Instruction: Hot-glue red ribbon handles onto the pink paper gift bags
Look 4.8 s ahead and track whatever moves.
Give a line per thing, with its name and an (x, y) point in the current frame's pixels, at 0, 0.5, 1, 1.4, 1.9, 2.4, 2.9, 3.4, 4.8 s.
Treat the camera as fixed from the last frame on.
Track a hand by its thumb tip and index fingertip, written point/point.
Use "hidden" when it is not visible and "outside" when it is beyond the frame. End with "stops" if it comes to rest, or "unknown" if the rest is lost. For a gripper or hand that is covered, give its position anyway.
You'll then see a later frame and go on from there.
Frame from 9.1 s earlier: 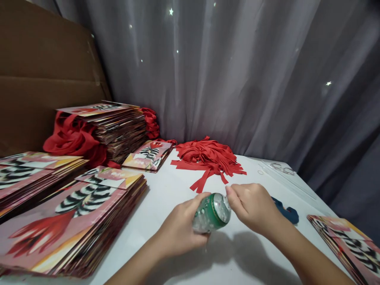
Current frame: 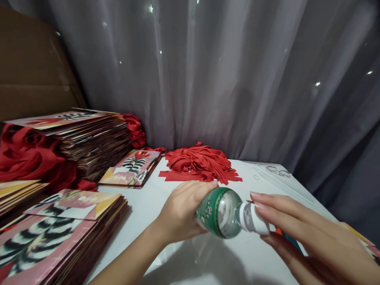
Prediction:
clear plastic bottle with green label: (217, 211) (217, 201) (215, 202) (219, 205) (216, 204) (205, 193) (211, 196) (270, 165) (282, 155)
white bottle cap: (258, 219) (251, 200) (245, 193) (250, 208) (247, 207) (241, 196) (277, 178) (309, 162) (290, 142)
left hand: (217, 216)/(220, 185) (207, 207)/(217, 181) (209, 220)/(219, 184) (212, 211)/(221, 185) (213, 203)/(218, 181) (203, 193)/(219, 180) (210, 199)/(221, 181) (215, 205)/(212, 184) (212, 205)/(207, 193)
right hand: (271, 234)/(252, 210) (259, 212)/(246, 194) (260, 202)/(241, 193) (256, 200)/(261, 220) (248, 213)/(246, 206) (242, 176)/(239, 159) (240, 183)/(233, 161) (294, 154)/(297, 160) (267, 154)/(263, 150)

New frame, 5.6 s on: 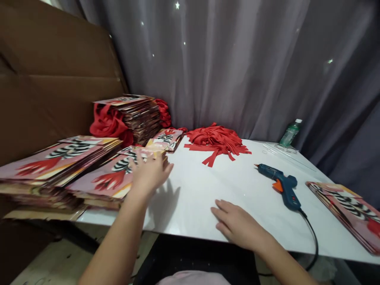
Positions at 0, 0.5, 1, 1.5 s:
pink paper gift bag: (119, 169) (216, 192) (212, 185) (197, 156)
red ribbon strip: hidden hidden (221, 153) (237, 153)
left hand: (174, 162)/(160, 154) (210, 214)/(209, 191) (204, 218)/(210, 197) (183, 184)/(193, 176)
right hand: (218, 223)/(211, 209) (228, 188)/(222, 182) (220, 159)/(222, 156) (238, 152)/(232, 148)

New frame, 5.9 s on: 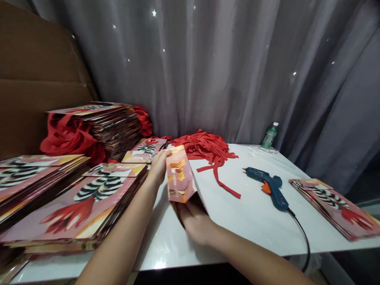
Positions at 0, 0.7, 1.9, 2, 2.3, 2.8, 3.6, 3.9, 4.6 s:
pink paper gift bag: (183, 179) (184, 175) (188, 160) (193, 155) (187, 152) (175, 156) (182, 161) (184, 162) (187, 163)
red ribbon strip: (224, 185) (224, 185) (224, 173) (224, 173) (215, 194) (209, 178) (204, 187) (205, 189) (205, 192)
left hand: (172, 151)/(173, 151) (189, 188)/(171, 160) (189, 188)/(188, 187) (188, 175)/(189, 178) (184, 165)/(187, 161) (184, 164)/(185, 159) (190, 167)/(189, 176) (194, 169)/(192, 179) (197, 172)/(195, 180)
right hand: (172, 211)/(167, 200) (200, 198)/(205, 205) (233, 184)/(224, 176) (232, 185)/(224, 181) (218, 187)/(207, 187) (205, 177)/(202, 177) (201, 187)/(197, 191) (202, 186)/(201, 195) (202, 191)/(210, 199)

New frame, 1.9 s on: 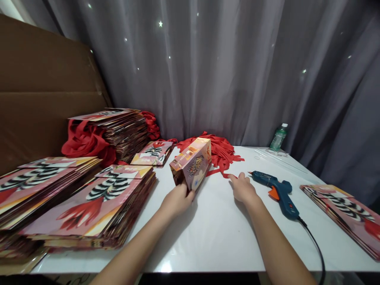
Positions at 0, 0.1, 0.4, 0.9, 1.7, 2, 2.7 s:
pink paper gift bag: (192, 163) (197, 157) (191, 155) (179, 159) (186, 164) (187, 165) (191, 166)
red ribbon strip: (229, 177) (229, 176) (219, 198) (212, 182) (206, 191) (208, 192) (208, 195)
left hand: (193, 191)/(192, 190) (192, 178)/(193, 181) (188, 168)/(191, 164) (187, 167)/(188, 162) (193, 170)/(192, 179) (196, 172)/(195, 182) (200, 175)/(198, 183)
right hand: (238, 188)/(229, 179) (237, 189)/(229, 184) (223, 191)/(211, 191) (208, 180)/(205, 180) (204, 190)/(200, 194) (205, 190)/(204, 199) (205, 195)/(213, 203)

